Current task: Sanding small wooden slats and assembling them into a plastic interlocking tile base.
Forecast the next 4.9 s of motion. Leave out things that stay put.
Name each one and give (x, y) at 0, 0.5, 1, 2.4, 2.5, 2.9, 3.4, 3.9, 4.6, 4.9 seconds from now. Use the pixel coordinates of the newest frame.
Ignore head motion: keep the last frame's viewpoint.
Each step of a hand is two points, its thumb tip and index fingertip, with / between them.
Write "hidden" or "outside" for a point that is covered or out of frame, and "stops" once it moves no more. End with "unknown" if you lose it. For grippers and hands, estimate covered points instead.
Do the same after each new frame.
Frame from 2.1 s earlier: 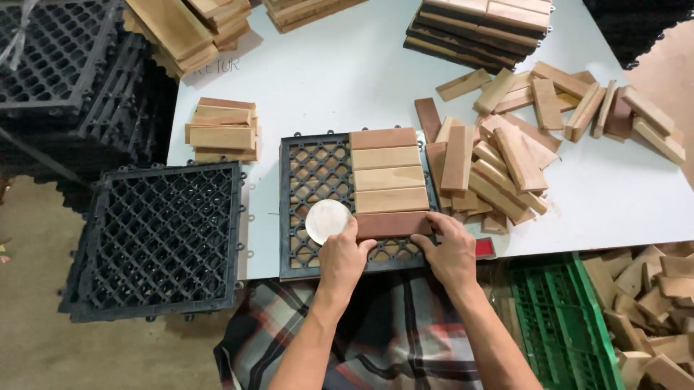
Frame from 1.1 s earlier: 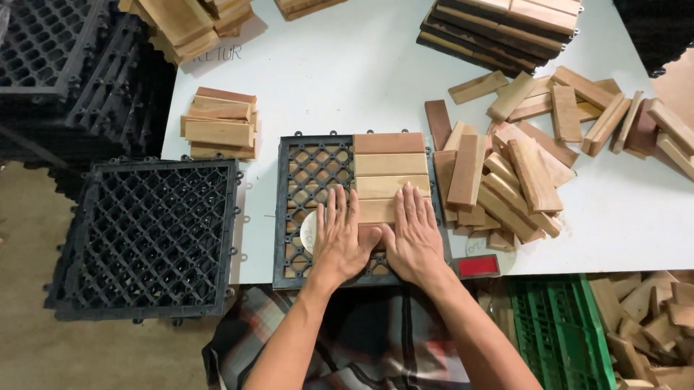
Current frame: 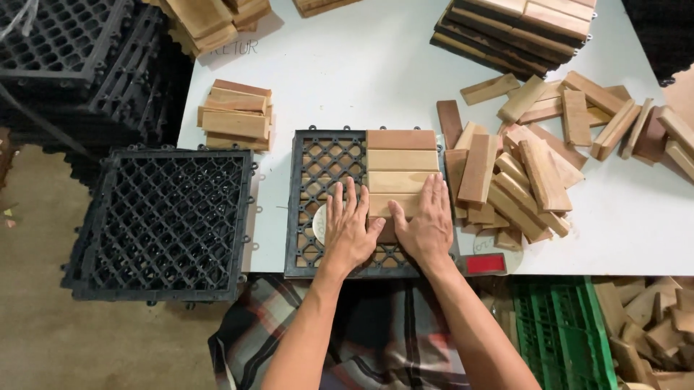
pale wooden slat with grain mark: (401, 182) (401, 182) (401, 182) (401, 182) (401, 182) (402, 181) (325, 133) (329, 138) stops
left hand: (385, 218)/(365, 187) (384, 217)/(364, 184) (384, 182)/(365, 170) (393, 141)/(391, 124) (383, 163)/(380, 123) (382, 186)/(372, 180) (304, 144)/(287, 130) (321, 156)/(306, 140) (361, 149)/(347, 122) (356, 144)/(346, 125)
right hand: (389, 205)/(430, 177) (385, 203)/(441, 173) (386, 209)/(431, 172) (356, 263)/(339, 207) (379, 203)/(380, 156) (408, 183)/(441, 159) (349, 153)/(367, 117) (346, 162)/(356, 139) (377, 171)/(398, 141) (380, 170)/(397, 140)

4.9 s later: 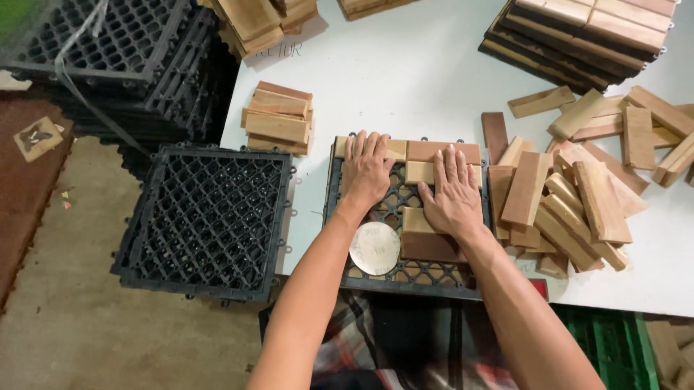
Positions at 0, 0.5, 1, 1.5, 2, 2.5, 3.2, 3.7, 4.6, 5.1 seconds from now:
light wooden slat: (420, 220) (420, 220) (420, 220) (449, 226) (439, 200) stops
reddish-brown wooden slat: (432, 247) (432, 247) (432, 247) (425, 245) (425, 219) (438, 217) stops
two-tone wooden slat: (602, 203) (602, 203) (602, 203) (602, 203) (602, 203) (602, 203) (602, 203) (602, 203) (499, 223) (437, 258)
left hand: (395, 157)/(386, 137) (392, 157)/(387, 134) (404, 173)/(393, 136) (427, 277)/(403, 210) (428, 268)/(400, 205) (423, 259)/(401, 207) (423, 190)/(424, 158) (471, 205)/(454, 168) (480, 215)/(474, 210) (416, 275)/(399, 243)
right hand: (418, 185)/(438, 155) (421, 185)/(439, 154) (419, 185)/(437, 156) (427, 259)/(443, 219) (425, 236)/(442, 194) (416, 219)/(434, 184) (418, 176)/(436, 155) (467, 189)/(478, 167) (547, 241)/(514, 231) (463, 264)/(473, 249)

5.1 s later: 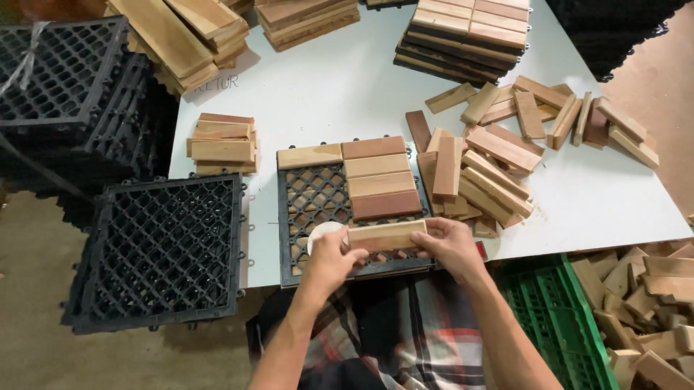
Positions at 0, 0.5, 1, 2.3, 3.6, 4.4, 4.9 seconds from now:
two-tone wooden slat: (387, 235) (394, 232) (391, 229) (377, 229) (383, 225) (372, 234) (321, 214)
left hand: (371, 254)/(353, 231) (369, 254)/(346, 224) (364, 252)/(345, 223) (377, 242)/(374, 210) (378, 238)/(357, 215) (373, 235)/(367, 206) (318, 214)/(323, 202)
right hand: (409, 235)/(417, 223) (411, 245)/(433, 229) (417, 239)/(428, 230) (367, 210)/(390, 190) (395, 239)/(403, 211) (365, 263)/(388, 238) (338, 243)/(345, 222)

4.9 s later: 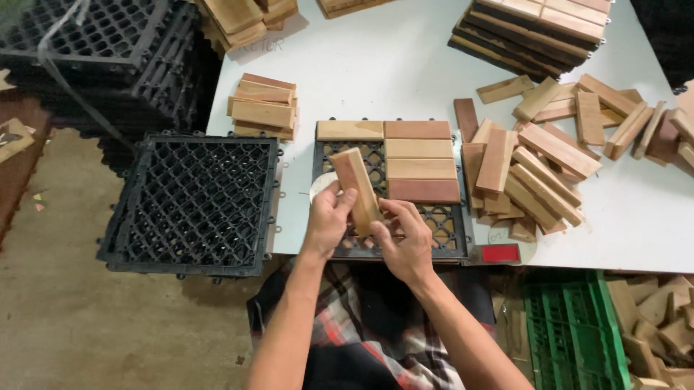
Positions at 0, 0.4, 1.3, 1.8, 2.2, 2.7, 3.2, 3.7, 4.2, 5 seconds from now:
round sanding disc: (323, 186) (331, 204) (405, 184) (393, 190) (413, 181) (414, 189) (423, 191) (416, 195) (443, 189) (407, 212)
two-tone wooden slat: (357, 191) (323, 165) (379, 192) (372, 207) (387, 206) (383, 210) (393, 215) (385, 216) (388, 213) (380, 219)
left hand: (354, 190)/(360, 178) (324, 153)/(327, 151) (396, 201)/(369, 196) (390, 203)/(369, 206) (398, 216)/(377, 208) (398, 219)/(372, 215) (403, 230)/(375, 218) (398, 224)/(371, 219) stops
right hand: (371, 222)/(381, 202) (333, 204)/(332, 163) (391, 161)/(417, 162) (371, 166)/(396, 173) (400, 159)/(416, 171) (392, 165)/(402, 183) (416, 166)/(421, 177) (402, 169)/(407, 181) (441, 159)/(446, 184) (394, 185)/(406, 189)

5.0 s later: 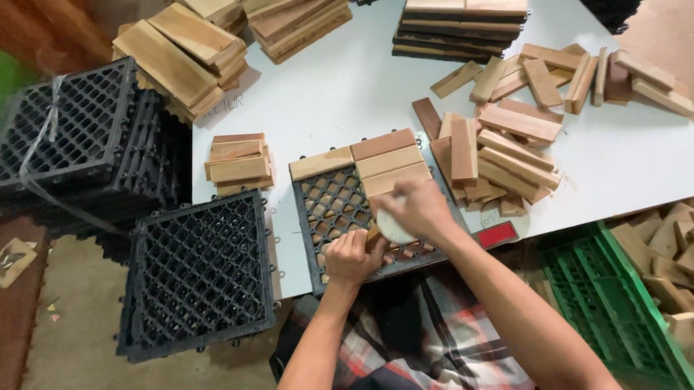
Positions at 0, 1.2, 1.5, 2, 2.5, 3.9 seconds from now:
round sanding disc: (395, 224) (410, 210) (391, 223) (404, 206) (387, 201) (416, 246)
left hand: (388, 237)/(364, 243) (392, 242)/(363, 243) (389, 244)/(363, 243) (382, 231)/(357, 239) (385, 232)/(363, 247) (346, 216)/(346, 206)
right hand: (375, 202)/(389, 201) (403, 184)/(416, 204) (376, 196)/(392, 212) (398, 173)/(409, 187) (371, 172)/(388, 178) (417, 205)/(397, 229)

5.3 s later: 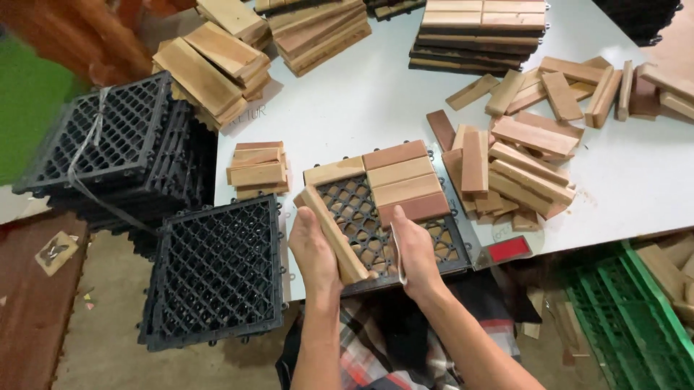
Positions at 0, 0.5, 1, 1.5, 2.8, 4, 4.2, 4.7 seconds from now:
round sanding disc: (399, 258) (375, 280) (389, 209) (405, 278) (398, 237) (357, 263) (339, 267) (339, 267)
two-tone wooden slat: (333, 235) (358, 244) (369, 275) (343, 245) (342, 231) (331, 230) (392, 227) (414, 234)
left hand: (299, 208)/(328, 218) (333, 209)/(357, 234) (375, 230)/(381, 265) (313, 216)/(343, 232) (324, 208)/(328, 215) (310, 227)/(329, 209) (379, 233)/(373, 222) (394, 251)/(371, 231)
right hand: (397, 205)/(398, 249) (364, 225)/(375, 259) (387, 169)/(407, 189) (406, 214)/(409, 255) (416, 193)/(404, 236) (360, 256)/(366, 206) (418, 244)/(422, 211) (442, 240)/(450, 220)

